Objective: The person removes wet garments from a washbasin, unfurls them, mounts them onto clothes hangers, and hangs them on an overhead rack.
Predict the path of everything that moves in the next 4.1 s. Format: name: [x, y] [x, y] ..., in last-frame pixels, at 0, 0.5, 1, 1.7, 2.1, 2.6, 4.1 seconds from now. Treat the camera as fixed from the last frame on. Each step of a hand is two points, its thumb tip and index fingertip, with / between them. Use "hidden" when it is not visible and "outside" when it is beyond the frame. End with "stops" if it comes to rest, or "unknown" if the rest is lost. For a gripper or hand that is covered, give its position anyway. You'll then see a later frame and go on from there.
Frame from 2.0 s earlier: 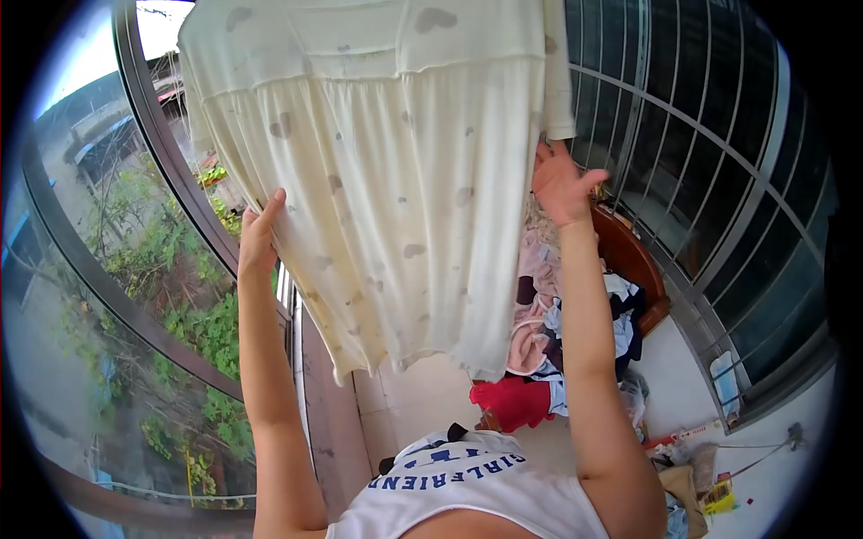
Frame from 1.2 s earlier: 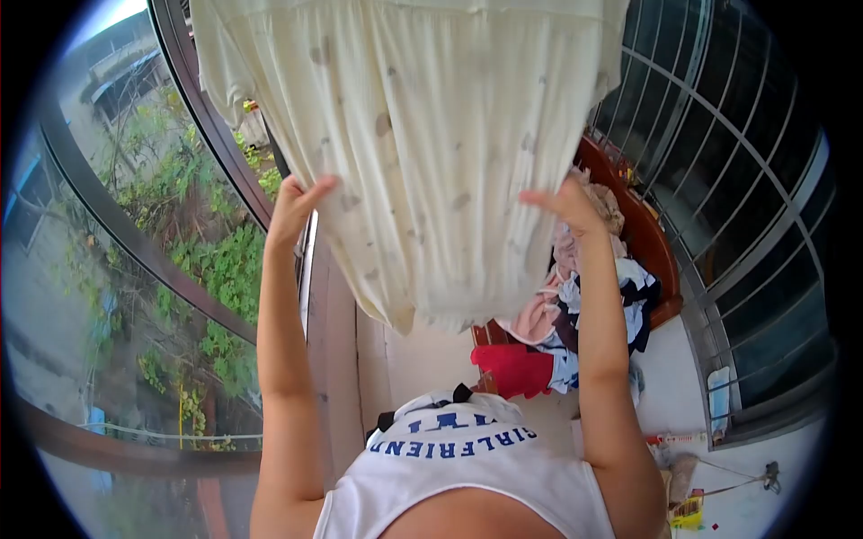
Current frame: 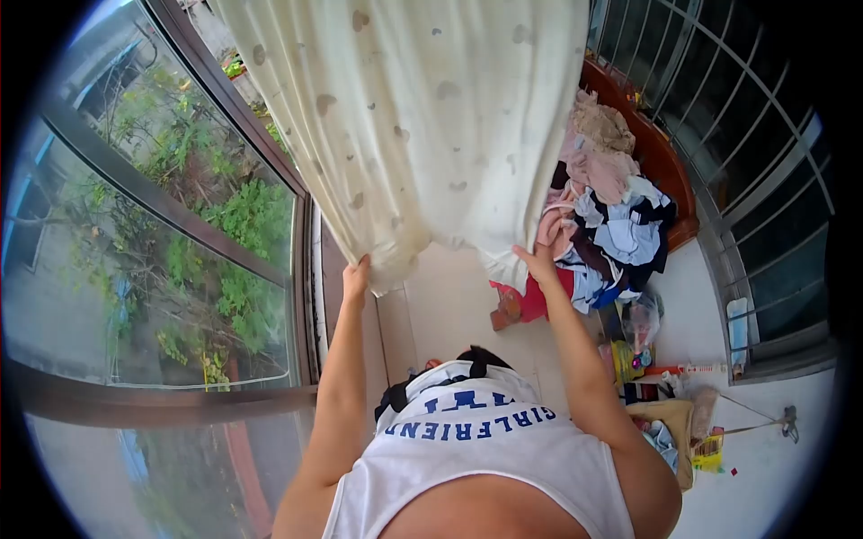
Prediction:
cream heart-print nightdress: [418, 94] [432, 102] [449, 115] [387, 76] stops
black T-shirt: hidden hidden hidden [602, 469] [602, 469] [609, 462] [669, 515]
left hand: [369, 256]/[371, 257] [415, 280]/[412, 282] [429, 309]/[425, 305] [494, 399]/[493, 394] [582, 478]/[579, 477] [593, 491]/[589, 491] [683, 507]/[680, 500]
right hand: [518, 245]/[519, 242] [542, 289]/[541, 286] [558, 316]/[560, 311] [547, 445]/[546, 442] [582, 486]/[581, 484] [600, 475]/[609, 463] [660, 519]/[658, 519]

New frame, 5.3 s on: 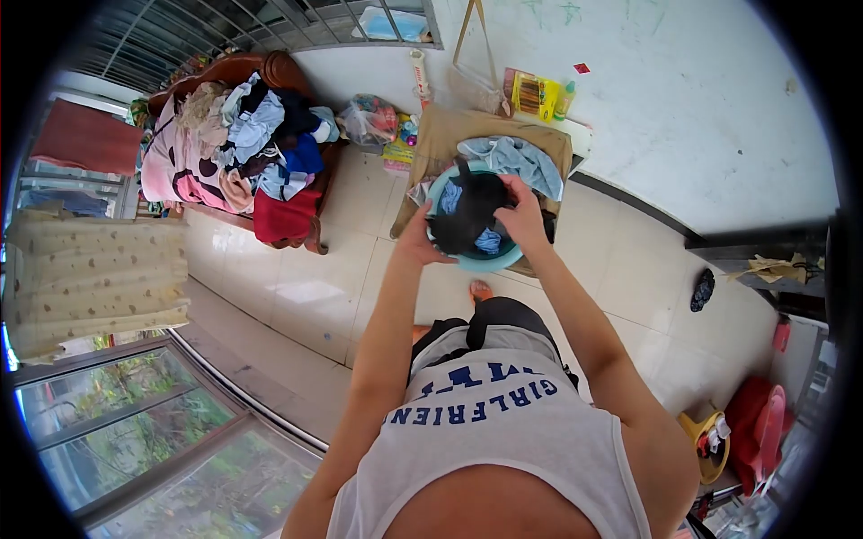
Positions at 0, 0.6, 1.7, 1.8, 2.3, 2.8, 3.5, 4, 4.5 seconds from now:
black T-shirt: [469, 213] [487, 204] [486, 196] [486, 200] [487, 209] [495, 200] [494, 215] [347, 236] [222, 321]
left hand: [430, 199]/[451, 210] [450, 186]/[493, 190] [496, 217]/[481, 203] [492, 201]/[492, 202] [479, 179]/[502, 180] [506, 211]/[496, 195] [495, 214]/[497, 210] [320, 242]/[321, 234] [193, 319]/[193, 311]
right hand: [496, 212]/[495, 183] [507, 184]/[490, 169] [490, 177]/[483, 178] [499, 173]/[487, 175] [500, 156]/[490, 162] [468, 155]/[481, 181] [499, 172]/[492, 186] [346, 187]/[349, 190] [205, 291]/[203, 275]

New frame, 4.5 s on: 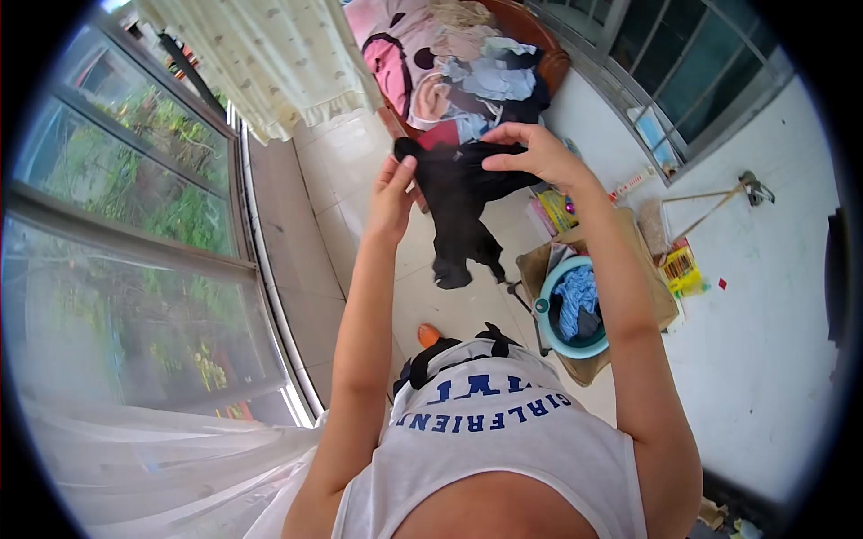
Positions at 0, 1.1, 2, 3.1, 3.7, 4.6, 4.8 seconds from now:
black T-shirt: [458, 199] [321, 108] [317, 77] [314, 110] [317, 103] [326, 71] [325, 69]
left hand: [409, 159]/[413, 153] [278, 67]/[291, 60] [279, 77]/[286, 81] [297, 90]/[305, 93] [281, 71]/[301, 74] [299, 98]/[303, 102] [291, 81]/[304, 90]
right hand: [491, 165]/[490, 150] [337, 106]/[343, 104] [318, 59]/[319, 53] [316, 83]/[318, 85] [327, 70]/[340, 72] [337, 5]/[333, 11] outside/[340, 8]

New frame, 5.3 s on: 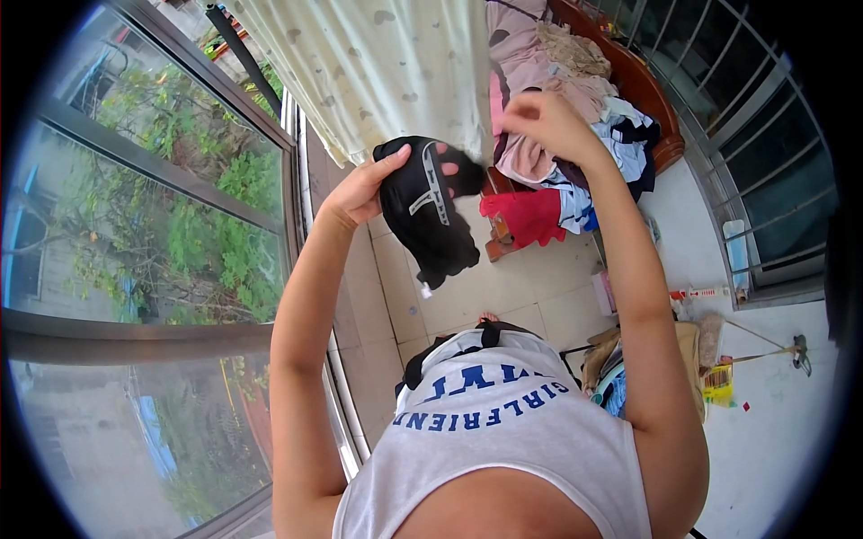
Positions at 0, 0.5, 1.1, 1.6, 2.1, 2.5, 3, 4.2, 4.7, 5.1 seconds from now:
black T-shirt: [425, 209] [443, 195] [441, 178] [457, 191] [469, 182] [455, 183] [437, 149] [436, 144] [425, 142] [375, 138]
left hand: [410, 146]/[442, 151] [402, 143]/[424, 155] [419, 151]/[428, 151] [414, 156]/[421, 167] [427, 149]/[436, 156] [361, 135]/[336, 128] [372, 74]/[381, 55] [345, 93]/[351, 86] [325, 72]/[326, 88] outside
right hand: [502, 130]/[510, 131] [469, 112]/[461, 141] [480, 177]/[478, 163] [500, 124]/[470, 131] [483, 117]/[460, 128] [522, 90]/[507, 96] [467, 158]/[479, 137] [511, 83]/[513, 84] [491, 49]/[485, 45] unknown

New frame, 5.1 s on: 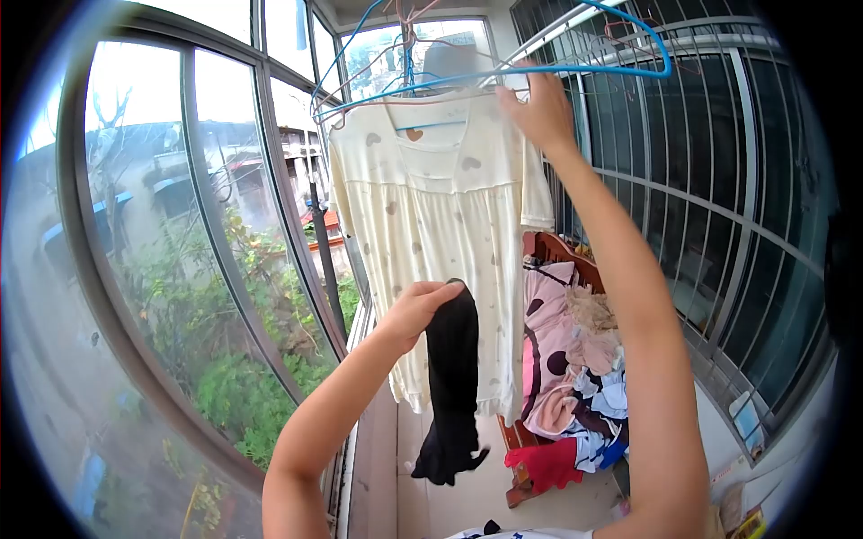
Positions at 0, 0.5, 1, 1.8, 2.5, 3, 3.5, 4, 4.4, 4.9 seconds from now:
black T-shirt: [453, 384] [434, 324] [441, 368] [445, 435] [467, 438] [488, 438] [500, 425] [478, 430] [486, 426] [493, 422]
pink wire hanger: [411, 65] [401, 51] [523, 249] [493, 374] [498, 367] [474, 389] [485, 375] [473, 382] [491, 363] [498, 365]
left hand: [454, 284]/[461, 297] [407, 168]/[411, 178] [406, 284]/[415, 293] [442, 393]/[432, 400] [453, 392]/[448, 396] [429, 409]/[419, 415] [440, 393]/[428, 397] [429, 387]/[422, 391] [411, 392]/[413, 388] [448, 379]/[438, 375]
right hand: [501, 92]/[517, 75] [475, 72]/[472, 84] [597, 290]/[590, 286] [574, 365]/[572, 359] [500, 443]/[498, 443] [566, 386]/[563, 386] [560, 372]/[559, 372] [523, 395]/[526, 388] [546, 372]/[545, 367] [549, 372]/[551, 370]

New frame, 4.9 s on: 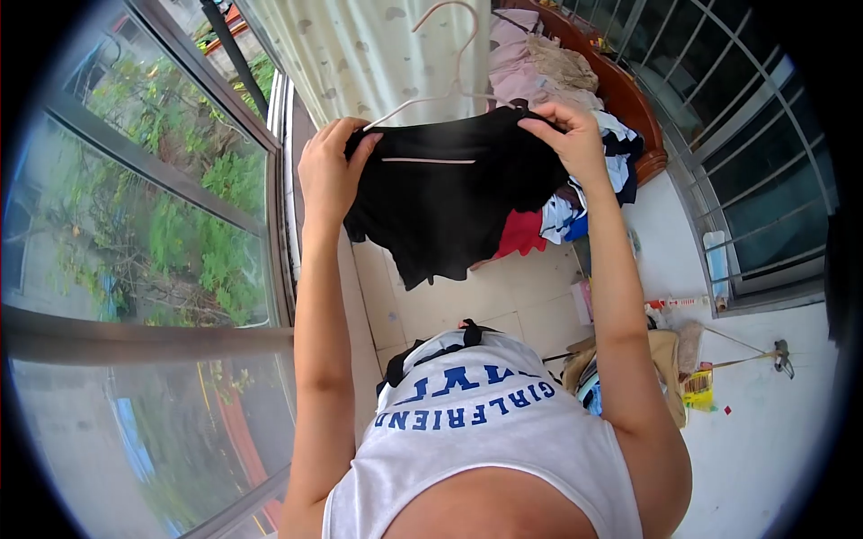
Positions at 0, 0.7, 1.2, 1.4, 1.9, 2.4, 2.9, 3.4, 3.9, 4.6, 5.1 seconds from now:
black T-shirt: [448, 191] [427, 182] [428, 191] [427, 162] [425, 159] [407, 170] [406, 195] [425, 169] [388, 60] outside outside
pink wire hanger: [449, 108] [369, 89] [376, 106] [339, 76] [329, 71] [410, 81] [390, 112] [377, 63] outside hidden hidden
left hand: [374, 133]/[359, 129] [309, 126]/[308, 124] [308, 139]/[310, 142] [286, 124]/[291, 126] [276, 120]/[281, 121] [333, 109]/[331, 108] [329, 135]/[324, 135] [319, 102]/[319, 106] [254, 50]/[221, 52] unknown
right hand: [528, 124]/[529, 121] [550, 149]/[545, 140] [561, 117]/[556, 115] [583, 132]/[571, 134] [579, 144]/[575, 143] [504, 114]/[517, 96] [487, 133]/[492, 126] [491, 85]/[498, 80] outside unknown

